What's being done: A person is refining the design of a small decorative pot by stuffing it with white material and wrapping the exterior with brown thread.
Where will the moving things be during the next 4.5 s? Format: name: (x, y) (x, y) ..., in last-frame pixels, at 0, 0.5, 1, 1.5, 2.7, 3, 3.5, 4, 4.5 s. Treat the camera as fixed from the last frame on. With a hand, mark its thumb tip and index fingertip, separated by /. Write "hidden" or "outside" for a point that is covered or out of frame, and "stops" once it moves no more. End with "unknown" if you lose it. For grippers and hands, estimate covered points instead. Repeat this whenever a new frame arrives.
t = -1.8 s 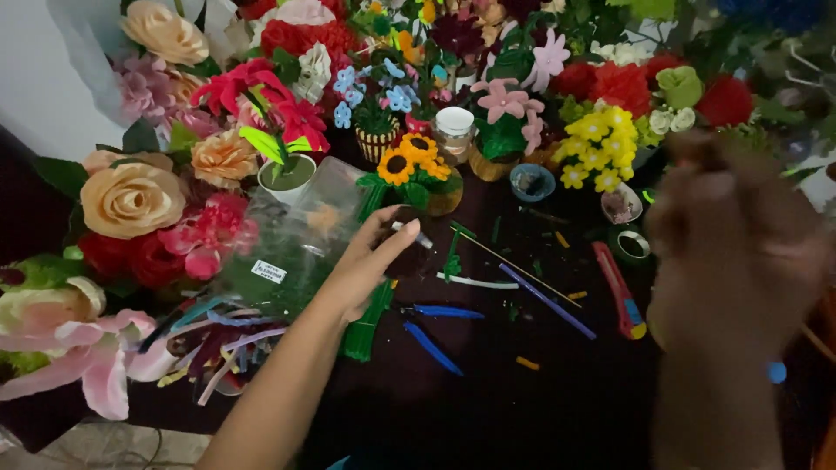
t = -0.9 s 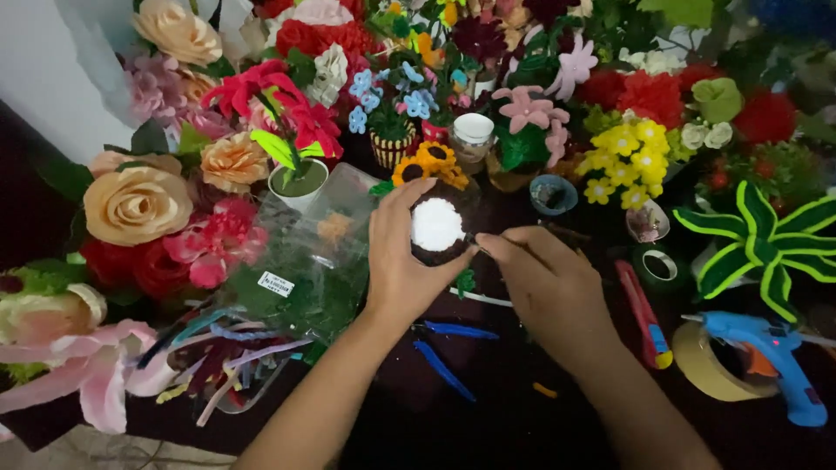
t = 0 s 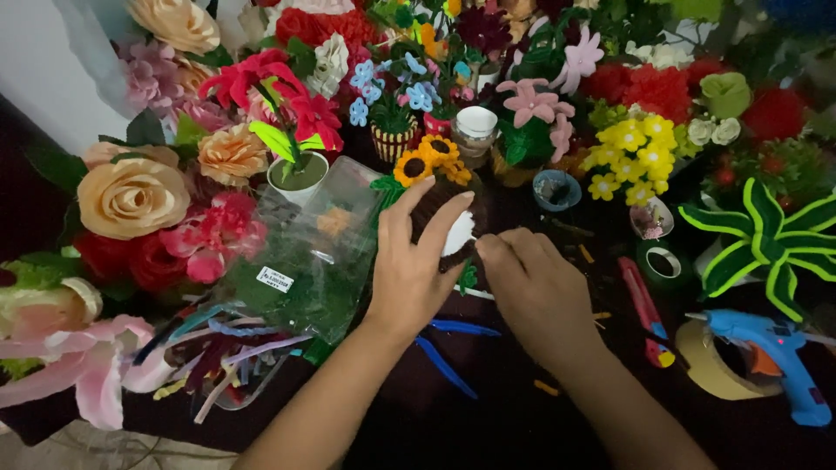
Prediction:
small brown wrapped pot with white foam filling: (449, 227) (452, 227) (439, 223) (442, 222) (457, 235) (457, 239) (454, 238) (429, 223) (407, 203)
brown pipe cleaner: (473, 242) (471, 239) (470, 236) (467, 225) (469, 235) (471, 238) (471, 242) (461, 215) (453, 194)
left hand: (463, 243)/(468, 197) (461, 246)/(473, 200) (479, 245)/(430, 175) (470, 242)/(438, 190) (466, 225)/(449, 202) (466, 236)/(459, 206) (451, 220)/(467, 192) (450, 214)/(427, 183) (407, 204)/(398, 180)
right hand: (486, 247)/(482, 243) (480, 252)/(482, 245) (484, 248)/(475, 227) (489, 238)/(476, 225) (487, 242)/(473, 235) (489, 241)/(476, 234) (489, 245)/(478, 236) (481, 275)/(484, 262) (446, 378)/(444, 311)

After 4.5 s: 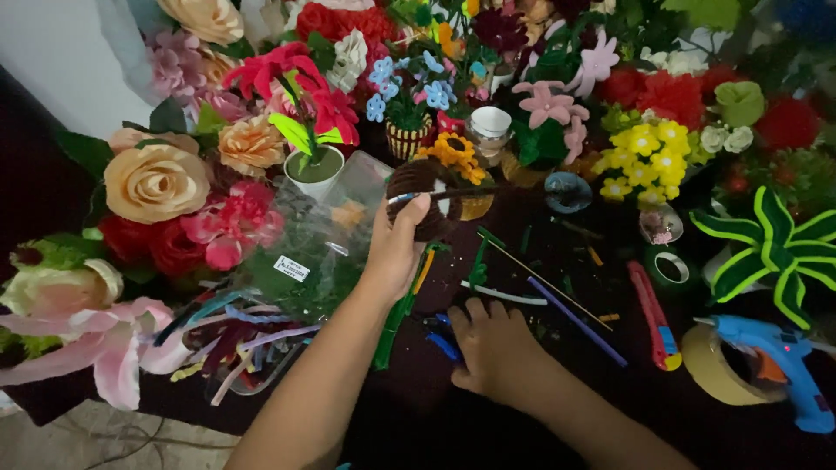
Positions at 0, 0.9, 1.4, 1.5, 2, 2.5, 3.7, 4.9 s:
small brown wrapped pot with white foam filling: (422, 200) (427, 203) (428, 206) (427, 205) (391, 190) (441, 215) (472, 234) (417, 187)
blue-handled cutting pliers: (444, 334) (474, 243) (476, 241) (475, 240) (452, 303) (453, 332) stops
brown pipe cleaner: (468, 192) (483, 206) (482, 207) (481, 207) hidden hidden hidden hidden
left hand: (423, 200)/(412, 177) (442, 206)/(426, 161) (442, 206)/(427, 162) (442, 207)/(427, 162) (397, 193)/(380, 149) (451, 224)/(428, 164) (494, 246)/(471, 187) (447, 206)/(397, 153)
right hand: (453, 374)/(452, 308) (471, 260)/(460, 242) (475, 254)/(461, 249) (477, 254)/(462, 252) (441, 320)/(462, 283) (495, 242)/(484, 236) (496, 246)/(495, 250) (502, 241)/(487, 224)

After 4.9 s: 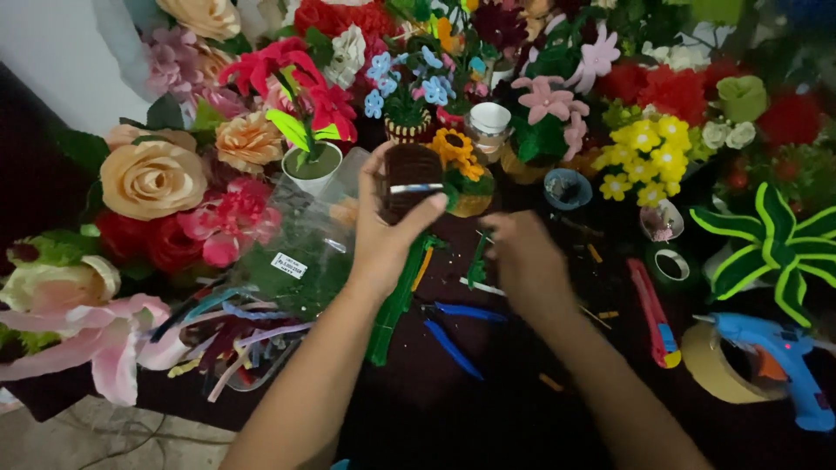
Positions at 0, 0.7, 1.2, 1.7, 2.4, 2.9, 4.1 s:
small brown wrapped pot with white foam filling: (414, 181) (440, 209) (457, 213) (464, 219) (452, 211) (462, 212) (460, 223)
left hand: (445, 201)/(394, 146) (467, 234)/(453, 166) (460, 230)/(484, 187) (462, 227)/(489, 194) (488, 239)/(451, 174) (474, 239)/(456, 180) (478, 230)/(464, 188)
right hand: (501, 236)/(486, 220) (514, 252)/(499, 222) (496, 247)/(495, 240) (487, 249)/(495, 247) (505, 236)/(485, 222) (503, 241)/(484, 227) (497, 241)/(484, 236)

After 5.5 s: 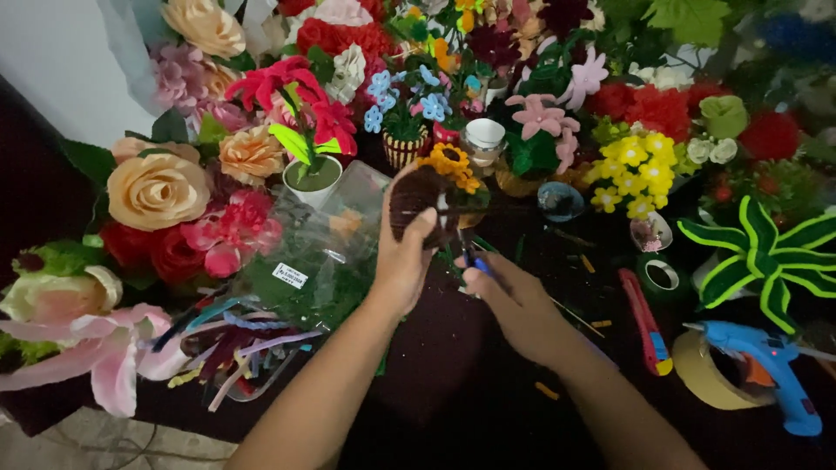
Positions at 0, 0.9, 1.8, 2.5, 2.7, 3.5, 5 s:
small brown wrapped pot with white foam filling: (422, 208) (440, 219) (418, 207) (466, 233) stops
blue-handled cutting pliers: (475, 260) (485, 254) (431, 334) (446, 346) stops
left hand: (430, 205)/(417, 167) (454, 221)/(438, 179) (421, 210)/(405, 167) (477, 248)/(461, 191) (479, 249)/(459, 191) (491, 252)/(466, 202) (474, 260)/(464, 195)
right hand: (468, 268)/(460, 269) (479, 260)/(474, 293) (425, 352)/(443, 319) (491, 252)/(484, 258) (494, 250)/(489, 254) (487, 255)/(489, 252) (521, 238)/(523, 205)

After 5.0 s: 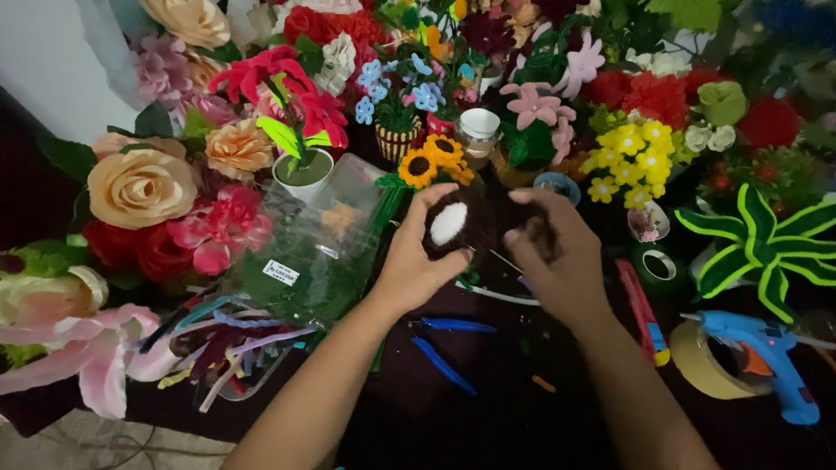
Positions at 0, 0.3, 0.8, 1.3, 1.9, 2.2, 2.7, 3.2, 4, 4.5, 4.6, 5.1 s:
small brown wrapped pot with white foam filling: (457, 225) (465, 235) (469, 236) (469, 240) (468, 240) (464, 239) (468, 247) (468, 248) (454, 228) (461, 230) stops
left hand: (468, 253)/(457, 186) (479, 260)/(470, 189) (482, 266)/(477, 194) (476, 271)/(473, 198) (475, 276)/(469, 204) (466, 242)/(465, 201) (479, 266)/(471, 219) (473, 271)/(469, 223) (469, 255)/(458, 182) (470, 254)/(476, 190) stops
right hand: (515, 229)/(517, 196) (485, 249)/(488, 206) (491, 245)/(491, 227) (488, 257)/(482, 250) (489, 255)/(483, 241) (478, 263)/(482, 206) (477, 269)/(480, 214) (479, 273)/(479, 218) (509, 251)/(488, 229) (501, 245)/(496, 245) (505, 246)/(496, 245) (497, 248)/(483, 244)

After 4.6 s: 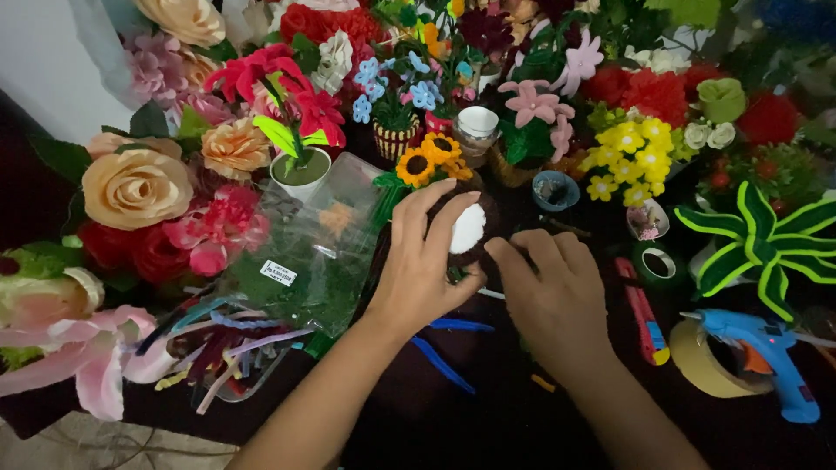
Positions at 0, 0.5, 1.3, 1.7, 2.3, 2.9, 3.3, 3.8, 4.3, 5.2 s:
small brown wrapped pot with white foam filling: (462, 231) (465, 233) (455, 220) (458, 219) (457, 224) (464, 226) (467, 239) (464, 243) (441, 226) (410, 203)
blue-handled cutting pliers: (439, 341) (439, 341) (439, 341) (439, 341) (439, 341) (439, 341) (439, 341) (439, 341) (439, 341) (474, 260)
brown pipe cleaner: hidden hidden (472, 237) (471, 244) (468, 242) (473, 250) (477, 259) (481, 259) (489, 229) (462, 180)
left hand: (471, 253)/(477, 191) (469, 258)/(478, 195) (457, 236)/(443, 192) (447, 213)/(442, 188) (439, 211)/(450, 193) (453, 223)/(467, 214) (466, 245)/(475, 221) (468, 243)/(464, 205) (454, 222)/(448, 185) (412, 195)/(408, 161)
right hand: (504, 245)/(496, 245) (496, 248)/(483, 243) (487, 250)/(476, 236) (479, 253)/(475, 244) (489, 249)/(471, 236) (479, 253)/(476, 250) (481, 257)/(478, 258) (487, 261)/(479, 258) (515, 242)/(514, 226) (464, 280)/(466, 257)

